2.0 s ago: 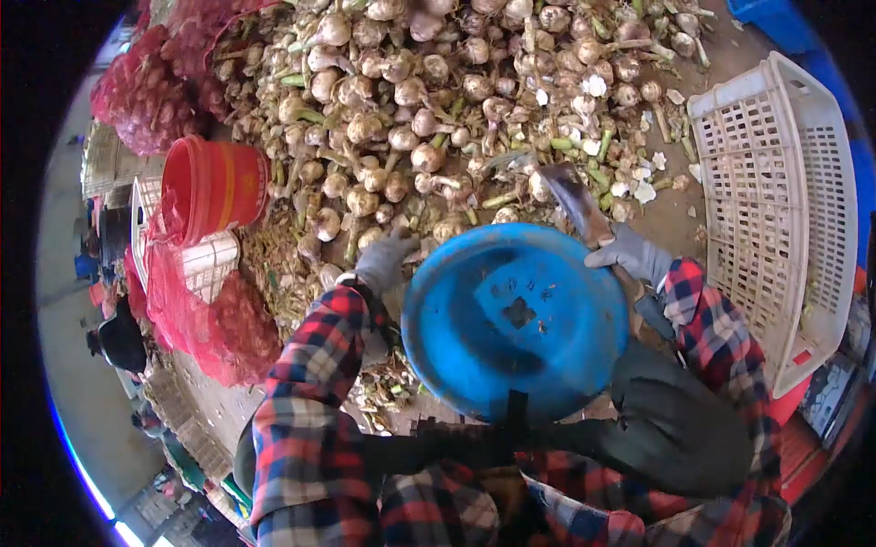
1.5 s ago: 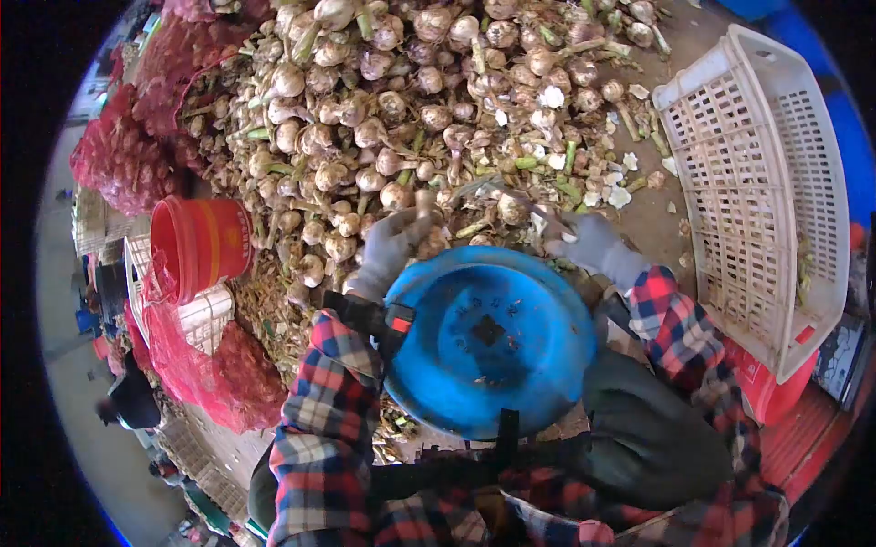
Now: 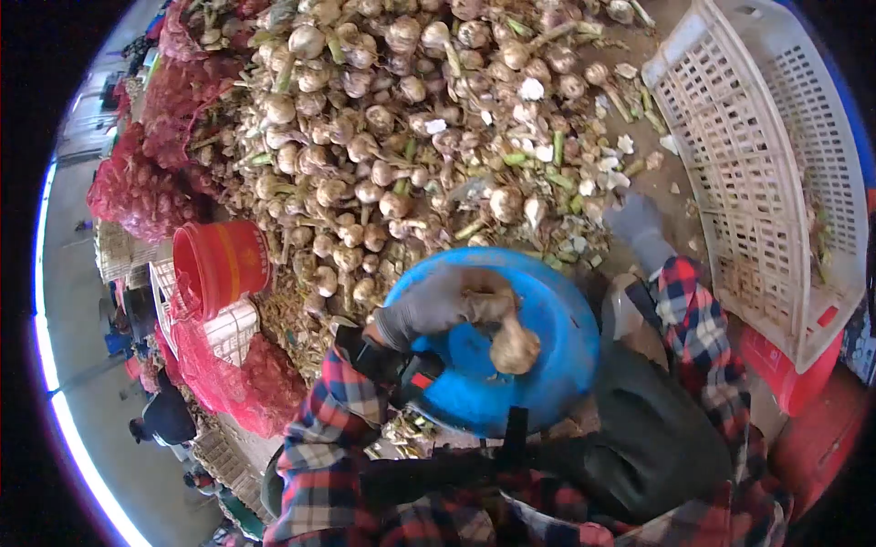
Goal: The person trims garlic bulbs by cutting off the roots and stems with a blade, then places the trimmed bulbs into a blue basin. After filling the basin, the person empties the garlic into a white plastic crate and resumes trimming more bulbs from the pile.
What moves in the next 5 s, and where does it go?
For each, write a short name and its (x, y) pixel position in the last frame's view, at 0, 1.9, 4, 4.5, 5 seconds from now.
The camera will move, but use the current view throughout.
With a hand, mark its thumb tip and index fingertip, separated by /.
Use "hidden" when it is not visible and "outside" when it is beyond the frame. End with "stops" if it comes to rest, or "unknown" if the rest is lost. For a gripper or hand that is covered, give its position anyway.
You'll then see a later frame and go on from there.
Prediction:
wide-bladed knife: hidden hidden (482, 236) (507, 221) (529, 207)
small brownish garlic bulb: (515, 350) (509, 375) stops
garlic bulb with green stem: hidden (481, 315) (511, 328) stops
small purplish garlic bulb: hidden hidden (474, 213) (532, 363) (532, 363)
left hand: (487, 281)/(491, 274) (468, 267)/(485, 257) (500, 241)/(493, 221) (506, 228)/(518, 186) (429, 142)/(443, 149)
right hand: (604, 207)/(615, 196) (601, 209)/(610, 197) (537, 246)/(532, 222) (601, 232)/(604, 216) (569, 232)/(574, 211)

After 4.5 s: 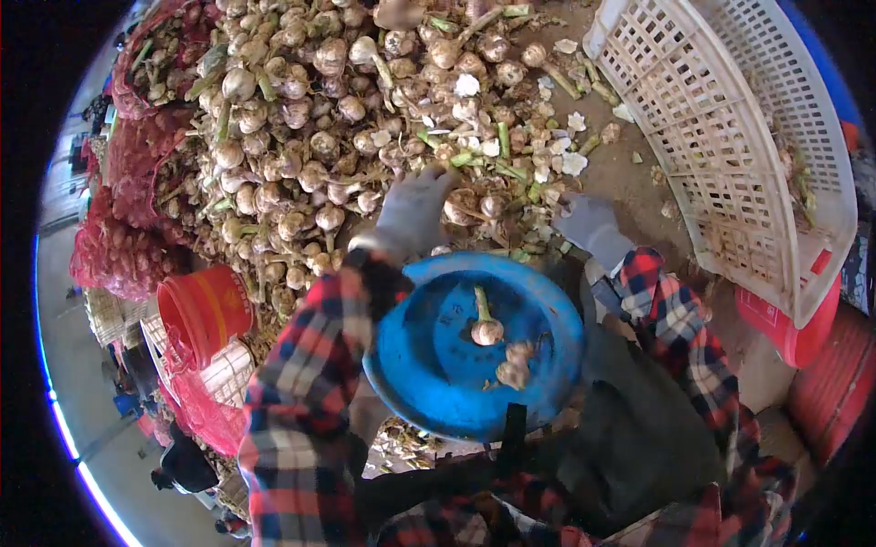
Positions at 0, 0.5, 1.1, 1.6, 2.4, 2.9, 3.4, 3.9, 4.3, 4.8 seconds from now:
wide-bladed knife: (458, 225) (480, 207) (448, 238) (417, 269) (445, 253) (424, 250) (436, 218) (446, 192) (390, 235) (403, 189)
dirty tan garlic bulb: hidden (368, 187) (435, 276) (419, 226) (436, 231) (416, 227) (482, 346) (452, 370) stops
large tan garlic bulb: hidden hidden hidden hidden hidden hidden hidden (327, 254) (365, 220) (384, 267)
left hand: (458, 233)/(463, 188) (365, 162)/(381, 166) (436, 265)/(444, 245) (438, 256)/(419, 234) (461, 263)/(446, 247) (433, 276)/(424, 257) (411, 306)/(437, 288) (340, 282)/(338, 271) (390, 254)/(379, 230) (414, 277)/(409, 256)
right hand: (562, 218)/(564, 200) (525, 225)/(528, 202) (539, 209)/(539, 200) (468, 262)/(471, 235) (502, 249)/(488, 224) (489, 247)/(486, 231) (528, 217)/(528, 202) (481, 223)/(496, 208) (437, 246)/(438, 224) (485, 212)/(481, 190)

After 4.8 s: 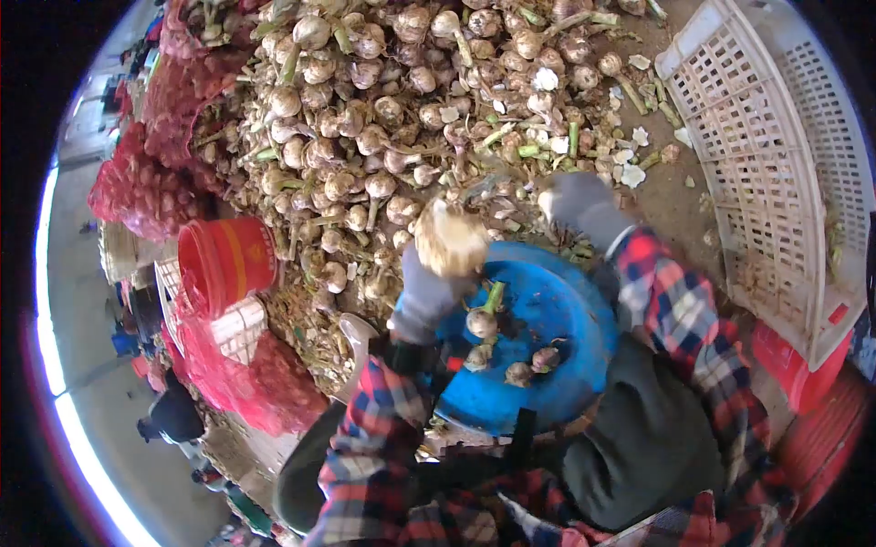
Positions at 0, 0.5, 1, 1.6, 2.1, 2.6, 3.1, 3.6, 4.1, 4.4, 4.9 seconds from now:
wide-bladed knife: (484, 166) (518, 115) (453, 212) (560, 150) (505, 145) (540, 187) (502, 204) (451, 229) (570, 140) (571, 101) (566, 165)
large tan garlic bulb: (452, 241) (465, 206) (452, 190) (439, 227) (498, 229) (455, 306) stops
pale garlic bulb: hidden hidden hidden hidden hidden hidden (385, 215) (454, 206) (454, 230) (527, 185) (490, 332)
left hand: (479, 257)/(480, 234) (467, 222)/(430, 183) (471, 240)/(466, 215) (469, 247)/(448, 214) (494, 221)/(502, 204) (366, 284)/(343, 277) (396, 238)/(396, 213) (470, 255)/(467, 231) (493, 241)/(463, 197) (490, 195)/(464, 173) (436, 234)/(436, 211)
right hand: (549, 206)/(546, 184) (504, 191)/(497, 178) (517, 212)/(504, 187) (573, 185)/(580, 180) (526, 199)/(523, 184) (568, 213)/(575, 201) (542, 216)/(549, 203) (510, 238)/(504, 210) (578, 199)/(587, 195) (545, 157)/(533, 165) (585, 218)/(598, 203)

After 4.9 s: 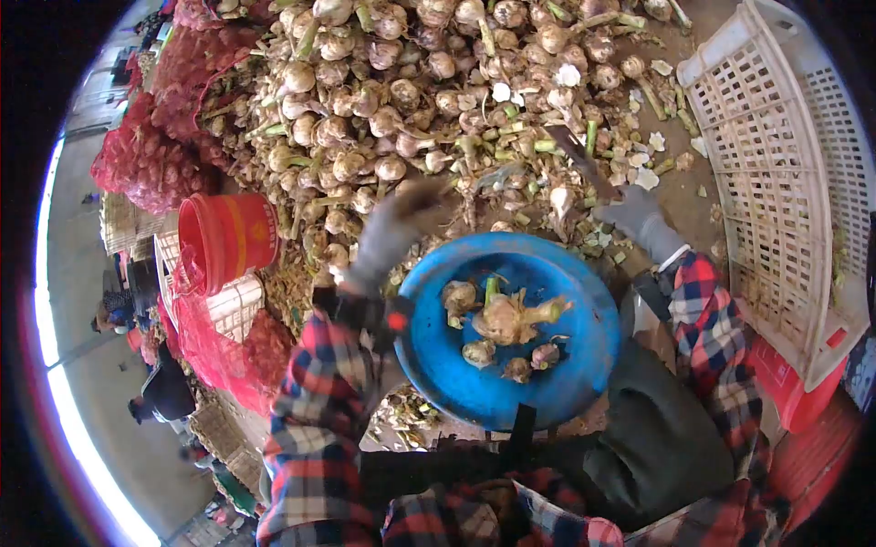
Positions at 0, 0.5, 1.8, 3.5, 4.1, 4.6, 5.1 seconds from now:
wide-bladed knife: (582, 163) hidden hidden (485, 229) (504, 227) (488, 233) (475, 235)
pinkish garlic bulb: hidden (439, 200) (457, 234) (536, 344) stops
dirty tan garlic bulb: hidden hidden hidden (460, 201) (494, 209) (473, 208) (465, 206)
left hand: (448, 222)/(450, 198) (437, 173)/(437, 175) (494, 239)/(488, 220) (491, 228)/(487, 209) (519, 235)/(518, 231) (489, 256)/(486, 248) (484, 214)/(499, 211)
right hand: (597, 218)/(611, 204) (578, 213)/(590, 202) (586, 209)/(588, 194) (538, 232)/(544, 211) (555, 234)/(540, 207) (546, 234)/(539, 213) (541, 235)/(538, 209)

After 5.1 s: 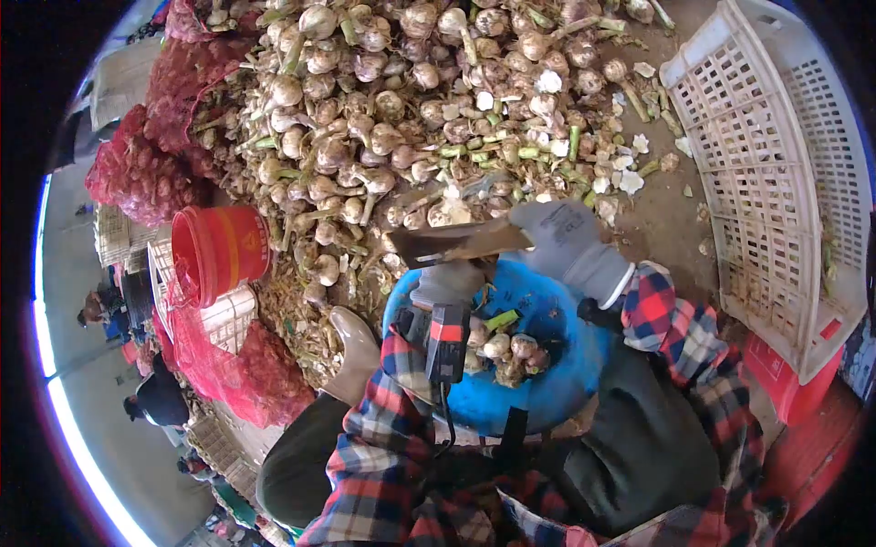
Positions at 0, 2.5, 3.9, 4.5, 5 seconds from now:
wide-bladed knife: (458, 243) hidden (479, 213) (572, 126) (568, 158)
dirty tan garlic bulb: (449, 215) (554, 345) stops
whitish garlic bulb: hidden (457, 263) (545, 314) stops
purple-streaked garlic bulb: hidden hidden (467, 196) (546, 201) (508, 269)
left hand: (466, 222)/(481, 219) (477, 255)/(484, 242) (493, 241)/(490, 225) (538, 234)/(519, 172) (507, 248)/(527, 237)
right hand: (524, 241)/(520, 216) (592, 203)/(596, 192) (530, 223)/(529, 200) (573, 167)/(555, 182) (586, 200)/(586, 191)

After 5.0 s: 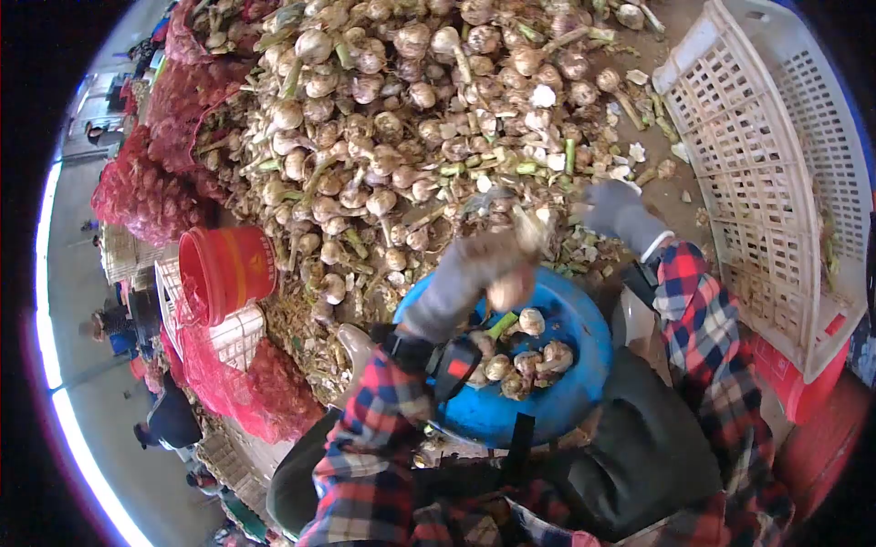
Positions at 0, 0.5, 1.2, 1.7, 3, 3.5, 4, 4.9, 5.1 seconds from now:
wide-bladed knife: (564, 172) (563, 193) (469, 224) (594, 150) (574, 195) (528, 222) (464, 260) (471, 252) (533, 207)
purple-streaked garlic bulb: (509, 284) (500, 319) stops
whitish garlic bulb: hidden (382, 201) (466, 202) (464, 225) (536, 317) stops
tan garlic bulb with stalk: hidden hidden hidden hidden hidden (471, 255) (473, 231) (470, 230) (490, 278)
left hand: (504, 267)/(524, 254) (394, 220)/(388, 224) (494, 240)/(493, 223) (496, 238)/(486, 205) (397, 175)/(396, 164) (465, 242)/(473, 231) (496, 253)/(487, 229) (496, 253)/(489, 233) (494, 266)/(497, 256)
right hand: (583, 213)/(584, 204) (578, 236)/(597, 226) (521, 235)/(516, 208) (583, 199)/(582, 200) (592, 236)/(602, 217) (574, 230)/(582, 221) (523, 265)/(520, 233) (541, 247)/(536, 225) (575, 234)/(581, 220)

